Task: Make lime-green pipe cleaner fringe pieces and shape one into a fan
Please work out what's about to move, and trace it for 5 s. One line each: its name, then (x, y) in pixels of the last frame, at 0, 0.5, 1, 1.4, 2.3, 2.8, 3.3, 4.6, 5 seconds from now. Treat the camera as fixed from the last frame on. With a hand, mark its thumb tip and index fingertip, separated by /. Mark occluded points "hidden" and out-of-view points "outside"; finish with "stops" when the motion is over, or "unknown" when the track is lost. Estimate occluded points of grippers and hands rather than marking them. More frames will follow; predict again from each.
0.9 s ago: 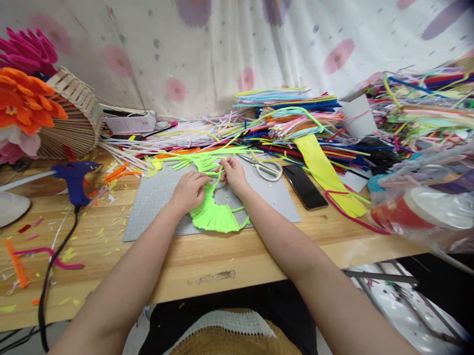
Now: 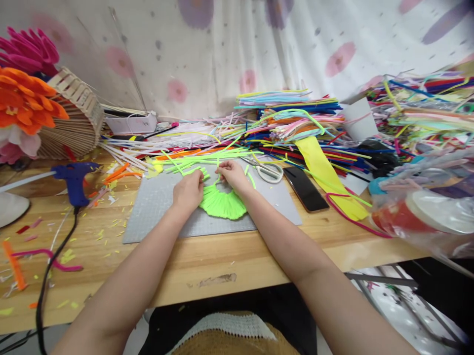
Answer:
left hand: (201, 185)/(203, 181) (197, 184)/(199, 180) (195, 188)/(203, 186) (201, 183)/(201, 185) (201, 182)/(202, 180) (203, 183)/(204, 182) (206, 183)/(212, 181) (203, 191)/(212, 191) (197, 188)/(205, 190)
right hand: (218, 170)/(220, 167) (218, 172)/(217, 169) (216, 171)/(216, 170) (213, 175)/(216, 178) (211, 183)/(213, 186) (209, 180)/(211, 184) (212, 170)/(213, 173) (210, 175)/(215, 173) (211, 169)/(217, 170)

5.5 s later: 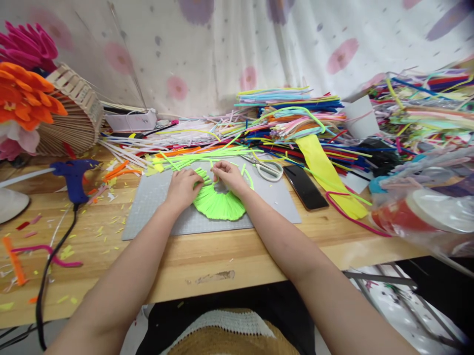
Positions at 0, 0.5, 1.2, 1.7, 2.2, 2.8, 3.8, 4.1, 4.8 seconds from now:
left hand: (202, 183)/(203, 184) (198, 180)/(198, 181) (202, 179)/(205, 174) (205, 182)/(213, 182) (203, 183)/(211, 181) (203, 187)/(213, 186) (201, 185)/(202, 183) (198, 181)/(198, 180) (197, 180)/(197, 179)
right hand: (211, 169)/(213, 171) (209, 181)/(209, 183) (205, 181)/(207, 170) (221, 158)/(223, 163) (208, 171)/(209, 170) (211, 170)/(216, 164) (209, 171)/(210, 169) (208, 180)/(208, 179) (207, 182)/(209, 183)

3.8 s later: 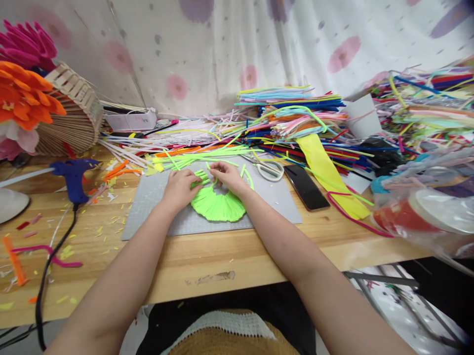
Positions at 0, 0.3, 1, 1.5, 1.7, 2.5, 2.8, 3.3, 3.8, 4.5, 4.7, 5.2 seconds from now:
lime-green pipe cleaner fan: (217, 203) (216, 203) (216, 204) (217, 203) (216, 203) (218, 203) (216, 203) (218, 204) (217, 203) (213, 198) stops
left hand: (201, 185)/(202, 183) (197, 181)/(198, 180) (197, 180)/(197, 179) (201, 183)/(200, 182) (199, 180)/(199, 178) (206, 180)/(208, 181) (204, 182)/(209, 184) (208, 189)/(212, 185) (207, 187)/(207, 190) (208, 179)/(203, 177) (205, 175)/(201, 175) (201, 175)/(197, 170)
right hand: (209, 171)/(210, 169) (207, 179)/(208, 179) (207, 182)/(209, 183) (207, 181)/(208, 183) (206, 178)/(207, 180) (206, 174)/(207, 175) (220, 159)/(221, 162) (208, 165)/(211, 167) (214, 168)/(216, 171) (213, 162)/(216, 166) stops

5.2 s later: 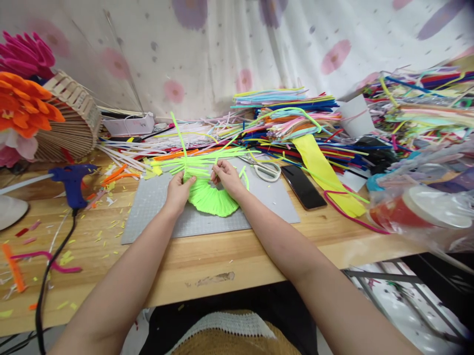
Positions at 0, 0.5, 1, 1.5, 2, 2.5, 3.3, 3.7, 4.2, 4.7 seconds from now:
left hand: (199, 177)/(195, 173) (200, 175)/(196, 174) (190, 176)/(191, 171) (194, 183)/(200, 181) (182, 179)/(190, 173) (193, 180)/(198, 179) (193, 179)/(195, 179) (193, 179)/(195, 179) (195, 182)/(197, 182) (199, 183)/(202, 181)
right hand: (212, 164)/(216, 169) (211, 165)/(217, 170) (205, 169)/(212, 173) (207, 167)/(212, 171) (207, 169)/(211, 171) (207, 169)/(213, 172) (202, 184)/(206, 185) (202, 183)/(206, 185) (202, 178)/(207, 180) (201, 176)/(202, 179)

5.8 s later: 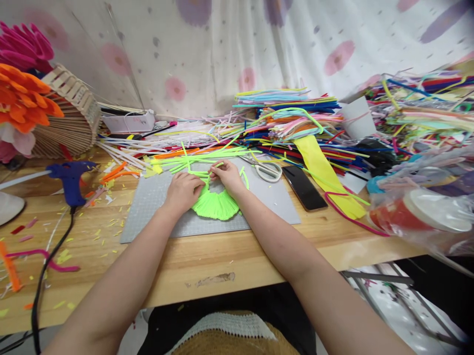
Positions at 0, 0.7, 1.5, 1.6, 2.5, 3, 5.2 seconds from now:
left hand: (203, 184)/(206, 187) (192, 182)/(196, 179) (195, 177)/(196, 178) (196, 178)/(197, 179) (195, 186)/(201, 186) (198, 184)/(200, 183) (200, 183)/(203, 184)
right hand: (209, 167)/(213, 166) (204, 167)/(210, 171) (201, 183)/(204, 188) (201, 179)/(205, 185) (219, 162)/(219, 166) (210, 170)/(208, 172) (212, 166)/(212, 171)

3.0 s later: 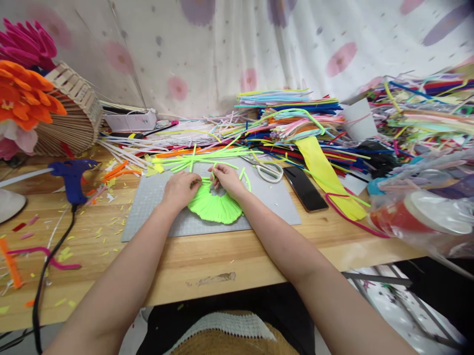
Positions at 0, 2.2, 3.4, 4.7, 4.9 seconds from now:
right hand: (212, 169)/(209, 171) (214, 166)/(213, 171) (207, 171)/(209, 174) (201, 175)/(205, 176) (200, 175)/(203, 181)

